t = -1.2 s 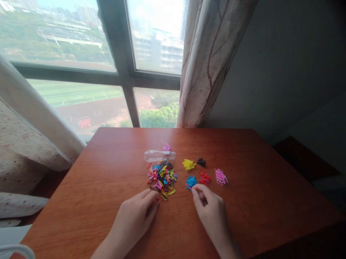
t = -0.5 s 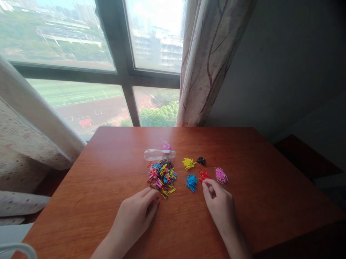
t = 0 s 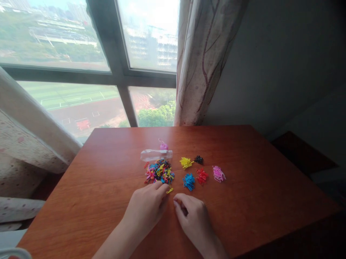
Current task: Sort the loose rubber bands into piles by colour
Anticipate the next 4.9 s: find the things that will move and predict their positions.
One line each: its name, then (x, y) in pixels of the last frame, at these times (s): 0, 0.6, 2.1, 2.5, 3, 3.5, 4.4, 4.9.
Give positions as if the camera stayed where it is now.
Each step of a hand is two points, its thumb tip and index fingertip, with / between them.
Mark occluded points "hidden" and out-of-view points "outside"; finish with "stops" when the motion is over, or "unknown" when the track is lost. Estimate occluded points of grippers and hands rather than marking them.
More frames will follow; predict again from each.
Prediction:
yellow rubber band: (170, 191) (172, 189) (189, 162) (192, 162) hidden hidden hidden hidden
left hand: (164, 194)/(167, 196) (167, 192)/(168, 194) (184, 164)/(184, 165) (187, 168)/(187, 170) (188, 168)/(188, 168) (187, 163)/(185, 164) (153, 198)/(156, 198) (154, 199)/(160, 198)
right hand: (178, 203)/(174, 206) (180, 203)/(175, 208) (179, 203)/(175, 207) (179, 202)/(175, 207) (179, 203)/(175, 207) (179, 203)/(174, 206) (174, 202)/(171, 204) (169, 199)/(167, 201)

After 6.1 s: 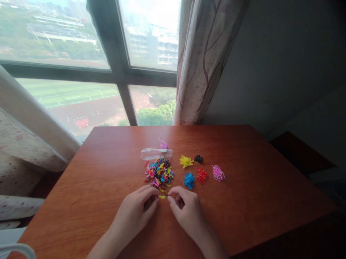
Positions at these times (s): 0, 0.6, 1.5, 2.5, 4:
yellow rubber band: (162, 197) (162, 197) (162, 197) (191, 162) hidden
black rubber band: (166, 195) (200, 159) (200, 158) hidden hidden
left hand: (154, 200)/(160, 201) (156, 200)/(161, 202) (156, 200)/(162, 201) (188, 162)/(188, 163) (154, 195)/(156, 199)
right hand: (171, 198)/(169, 199) (204, 162)/(204, 161) (205, 160)/(205, 162) (190, 196)/(183, 197) (169, 200)/(166, 204)

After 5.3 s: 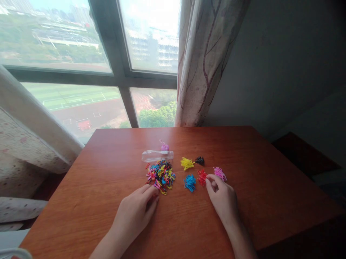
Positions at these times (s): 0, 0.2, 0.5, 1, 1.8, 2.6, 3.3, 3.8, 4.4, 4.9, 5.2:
yellow rubber band: (163, 192) (163, 192) (163, 192) (163, 195) (184, 174) hidden hidden hidden hidden hidden hidden
black rubber band: hidden hidden hidden hidden hidden hidden (165, 188) (164, 189) (164, 189) (199, 167) (202, 160)
left hand: (154, 197)/(157, 201) (155, 197)/(158, 198) (155, 196)/(160, 191) (157, 194)/(161, 195) (177, 174)/(178, 177) (171, 172)/(172, 174) (154, 196)/(157, 198) stops
right hand: (209, 180)/(207, 179) (202, 183)/(199, 183) (181, 199)/(175, 200) (176, 205)/(170, 208) (177, 205)/(172, 210) (178, 203)/(172, 206) (172, 196)/(168, 197) (170, 192)/(166, 195) (170, 193)/(167, 196) (202, 171)/(199, 173) (206, 162)/(204, 163)

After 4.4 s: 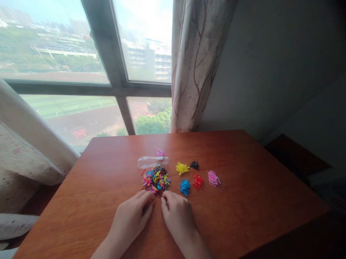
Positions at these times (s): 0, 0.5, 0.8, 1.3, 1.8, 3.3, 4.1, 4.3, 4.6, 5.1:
black rubber band: (161, 195) (193, 171) (197, 165) hidden hidden hidden hidden hidden hidden hidden
yellow rubber band: hidden hidden hidden hidden hidden hidden (157, 202) (158, 204) (160, 206) (181, 167)
left hand: (150, 203)/(153, 204) (150, 203)/(154, 205) (150, 203)/(154, 205) (146, 200)/(150, 200) (144, 197)/(147, 194) (157, 205)/(161, 208) (154, 210)/(150, 215) (154, 208)/(154, 212) (153, 205)/(154, 210) (178, 168)/(177, 170)
right hand: (166, 199)/(163, 202) (197, 176)/(194, 178) (201, 166)/(199, 168) (189, 179)/(186, 180) (175, 202)/(170, 205) stops

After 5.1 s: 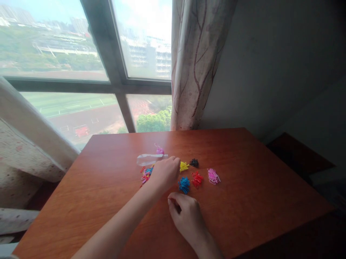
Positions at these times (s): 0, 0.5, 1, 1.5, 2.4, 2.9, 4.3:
red rubber band: hidden hidden hidden hidden (160, 189) (179, 187) hidden
left hand: (177, 166)/(176, 168) (173, 169)/(170, 172) (147, 200)/(149, 201) (147, 201)/(152, 197) stops
right hand: (173, 201)/(169, 205) (173, 201)/(168, 205) (171, 201)/(167, 204) (167, 198)/(163, 197) (166, 190)/(162, 190) (181, 190)/(178, 190) (170, 201)/(165, 205)

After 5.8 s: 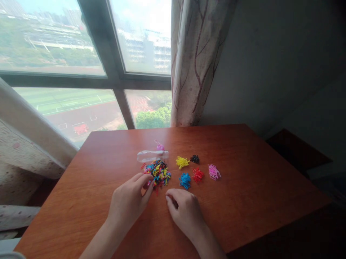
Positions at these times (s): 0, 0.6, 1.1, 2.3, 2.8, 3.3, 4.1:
blue rubber band: hidden (150, 188) (155, 189) (184, 178) hidden hidden hidden
black rubber band: hidden (156, 190) (156, 190) hidden (190, 176) (196, 157) hidden
left hand: (151, 183)/(151, 183) (145, 188)/(148, 188) (153, 191)/(153, 193) (178, 182)/(182, 184) (162, 186)/(166, 189) (156, 191)/(160, 195) (147, 191)/(151, 190)
right hand: (171, 197)/(167, 201) (171, 198)/(167, 201) (169, 198)/(165, 197) (174, 206)/(167, 207) (193, 178)/(189, 177) (201, 158)/(199, 159) (185, 175)/(181, 176)

